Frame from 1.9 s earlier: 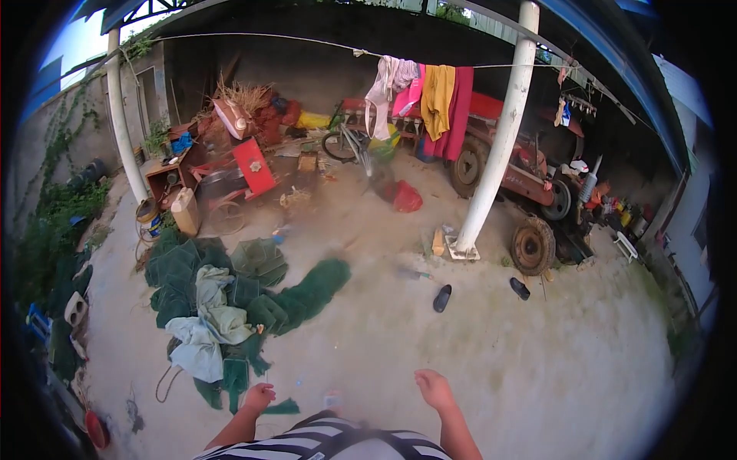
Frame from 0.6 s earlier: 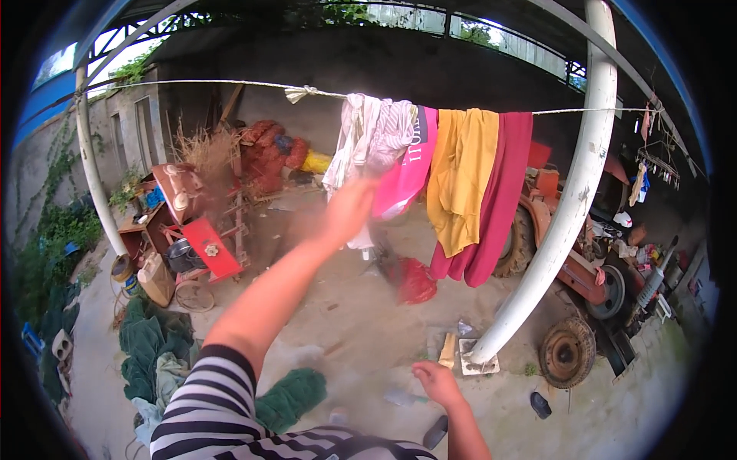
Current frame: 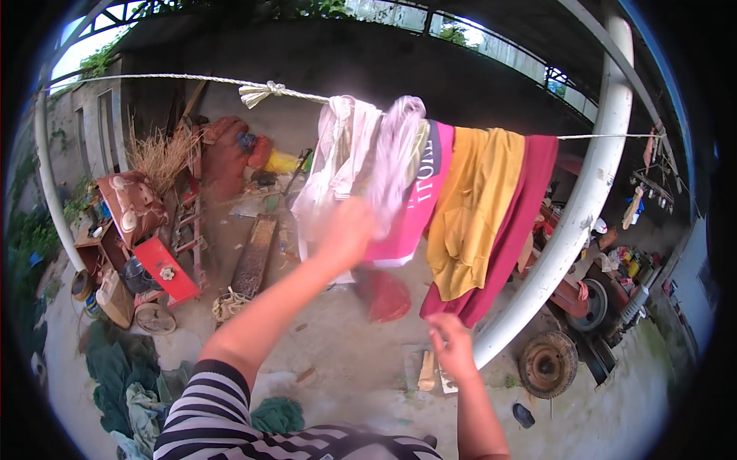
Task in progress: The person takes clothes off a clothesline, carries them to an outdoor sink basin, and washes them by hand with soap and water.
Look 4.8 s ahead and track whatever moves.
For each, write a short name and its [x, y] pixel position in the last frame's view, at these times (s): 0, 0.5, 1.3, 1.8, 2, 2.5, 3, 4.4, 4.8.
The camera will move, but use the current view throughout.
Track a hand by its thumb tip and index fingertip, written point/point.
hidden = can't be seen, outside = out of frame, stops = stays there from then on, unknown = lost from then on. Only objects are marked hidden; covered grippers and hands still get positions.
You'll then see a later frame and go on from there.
purple striped underwear: [395, 155] [334, 206] [343, 299] [317, 388] [303, 406] [322, 393] [337, 415] hidden hidden
pale pink undergarment: [334, 172] [335, 198] [316, 216] [318, 367] [308, 396] [318, 371] [327, 383] hidden hidden
mustard yellow garment: [472, 209] [466, 203] [441, 233] [474, 336] [456, 298] [433, 316] [413, 396] hidden hidden
crimson pants: [512, 224] [512, 224] [512, 224] [512, 224] [463, 194] [462, 216] [401, 355] outside hidden
left hand: [371, 234]/[372, 225] [321, 227]/[306, 207] [313, 260]/[313, 259] [310, 357]/[312, 356] [292, 374]/[294, 371] [311, 364]/[310, 362] [319, 383]/[319, 385] unknown
right hand: [433, 332]/[432, 321] [464, 234]/[474, 223] [426, 360]/[424, 352] [499, 254]/[506, 235] [471, 210]/[494, 200] [452, 279]/[459, 268] [404, 336]/[398, 336] unknown

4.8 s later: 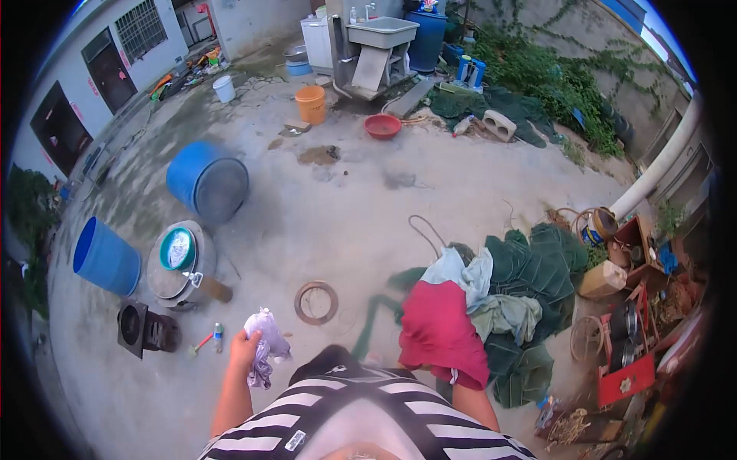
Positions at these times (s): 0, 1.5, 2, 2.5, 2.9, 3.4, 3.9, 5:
purple striped underwear: [259, 368] [392, 116] [410, 80] [429, 59] [437, 47] [427, 41] [406, 26] [406, 19]
pale pink undergarment: [268, 332] [395, 106] [411, 71] [435, 52] [430, 38] [425, 36] [409, 24] [409, 20]
mustard yellow garment: hidden [471, 153] [475, 93] [452, 73] [435, 60] [435, 56] [440, 42] [447, 37]
crimson pants: [441, 330] [483, 114] [461, 79] [445, 61] [440, 47] [433, 45] [431, 36] [440, 33]
left hand: [259, 333]/[259, 332] [387, 100]/[387, 103] [410, 70]/[409, 74] [433, 53]/[431, 55] [442, 46]/[436, 43] [431, 39]/[427, 38] [409, 24]/[408, 26] [404, 17]/[404, 19]
right hand: [438, 301]/[422, 301] [493, 104]/[488, 107] [477, 59]/[472, 58] [455, 47]/[450, 45] [441, 38]/[442, 38] [435, 33]/[433, 33] [439, 20]/[439, 20] [444, 17]/[444, 16]

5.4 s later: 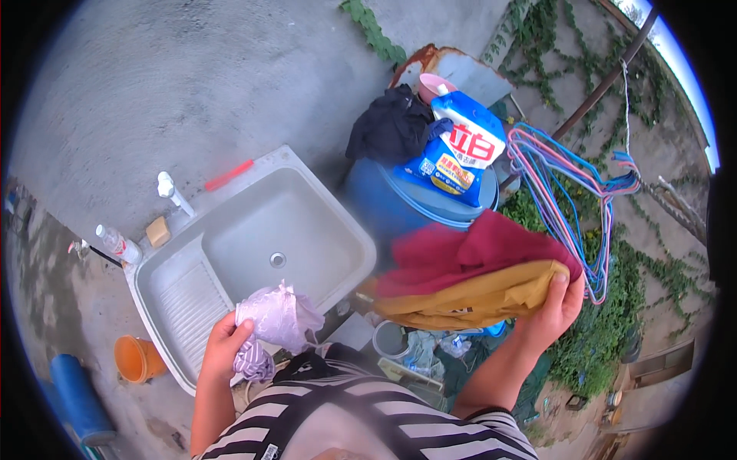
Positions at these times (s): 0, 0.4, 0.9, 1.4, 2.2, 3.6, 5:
purple striped underwear: [253, 360] [240, 379] [248, 368] [216, 307] [253, 286] [263, 299] [262, 302]
pale pink undergarment: [281, 316] [248, 329] [232, 314] [226, 258] [289, 234] [288, 250] [288, 250]
mustard yellow garment: [472, 299] [440, 205] [415, 158] stops
crimson pants: [472, 253] [427, 151] [468, 134] stops
left hand: [251, 322]/[258, 312] [224, 344]/[229, 332] [216, 340]/[223, 327] [183, 268]/[207, 252] [280, 295]/[263, 279] [265, 296]/[270, 291] [251, 297]/[266, 292]
right hand: [561, 267]/[558, 250] [568, 71]/[562, 70] [410, 87]/[414, 73] [268, 232]/[250, 215] [285, 275]/[273, 256] [255, 284]/[256, 277] [255, 305]/[253, 302]

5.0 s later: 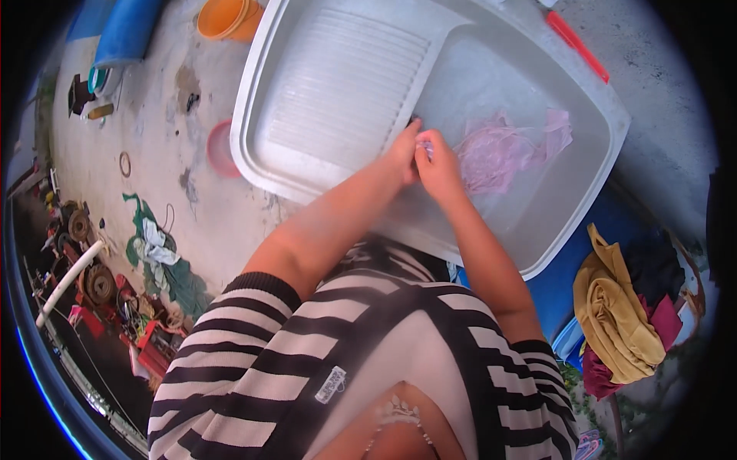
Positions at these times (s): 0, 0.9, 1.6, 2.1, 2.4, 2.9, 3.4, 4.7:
purple striped underwear: [424, 147] [424, 149] [449, 118] [401, 117] [365, 111] [297, 149] [262, 154] [342, 128]
left hand: [420, 123]/[438, 140] [420, 129]/[437, 144] [443, 141]/[437, 119] [303, 129]/[294, 96] [269, 135]/[265, 110] [273, 182]/[269, 159] [184, 172]/[178, 147] [290, 157]/[293, 144]
right hand: [416, 146]/[419, 139] [419, 166]/[423, 149] [458, 86]/[450, 86] [514, 93]/[508, 82] [497, 107]/[498, 86] [339, 134]/[327, 112] [416, 72]/[402, 63] [397, 128]/[397, 117]

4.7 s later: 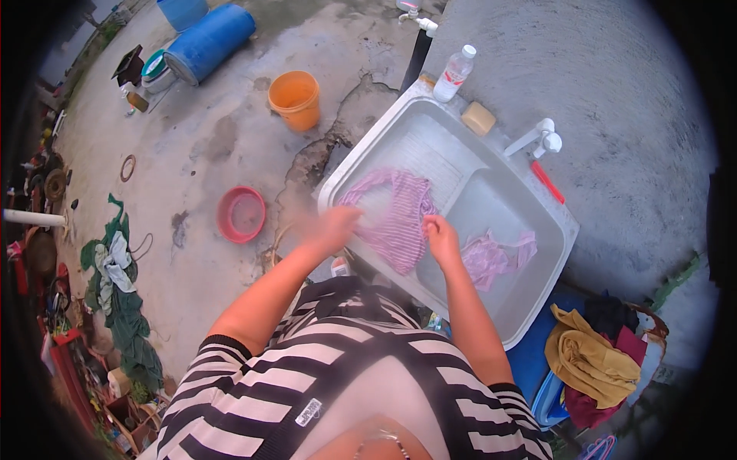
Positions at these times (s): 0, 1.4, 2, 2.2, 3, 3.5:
purple striped underwear: [394, 215] [398, 204] [402, 199] [399, 201] [385, 201] [364, 192]
tan soap bar: [479, 118] [475, 115] [472, 113] [456, 139] hidden hidden
left hand: [352, 222]/[357, 213] [395, 174]/[407, 175] [396, 168]/[414, 168] [390, 172]/[408, 169] [392, 186]/[412, 185] [385, 187]/[407, 183]
right hand: [427, 227]/[427, 220] [469, 135]/[476, 111] [469, 129]/[464, 114] [451, 156]/[452, 136] [396, 194]/[401, 176] [388, 199]/[392, 175]

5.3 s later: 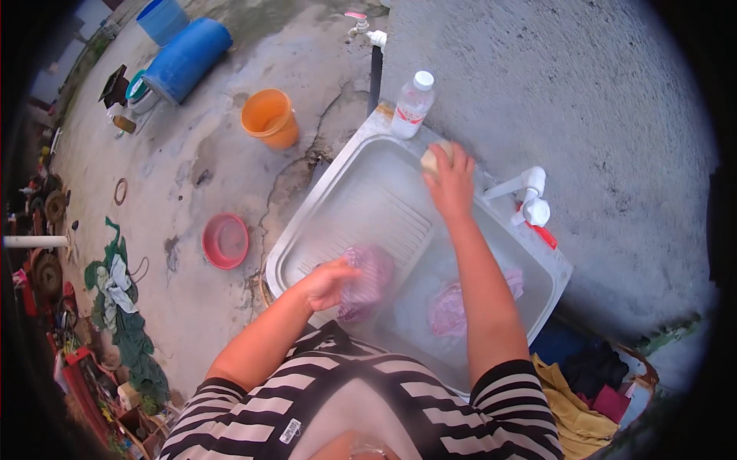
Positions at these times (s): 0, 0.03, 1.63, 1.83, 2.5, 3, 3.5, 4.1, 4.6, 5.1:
purple striped underwear: [365, 279] [364, 279] [373, 274] [372, 258] [383, 268] [365, 297] [365, 294] [379, 265] [387, 276] [373, 273]
tan soap bar: [435, 158] [440, 152] [460, 208] stops
left hand: [360, 271]/[374, 259] [358, 270]/[372, 258] [380, 264]/[386, 263] [344, 254]/[348, 253] [367, 254]/[374, 260] [379, 257]/[383, 257] [371, 252]/[377, 246] [386, 256]/[391, 260] [354, 227]/[367, 240] [374, 243]/[382, 254]
right hand: [429, 182]/[431, 154] [437, 172]/[436, 147] [373, 235]/[378, 229] [345, 234]/[360, 226] [406, 227]/[400, 222] [344, 259]/[353, 246] [349, 258]/[349, 243] [362, 263]/[363, 255] [349, 270]/[349, 259] [381, 240]/[379, 226]

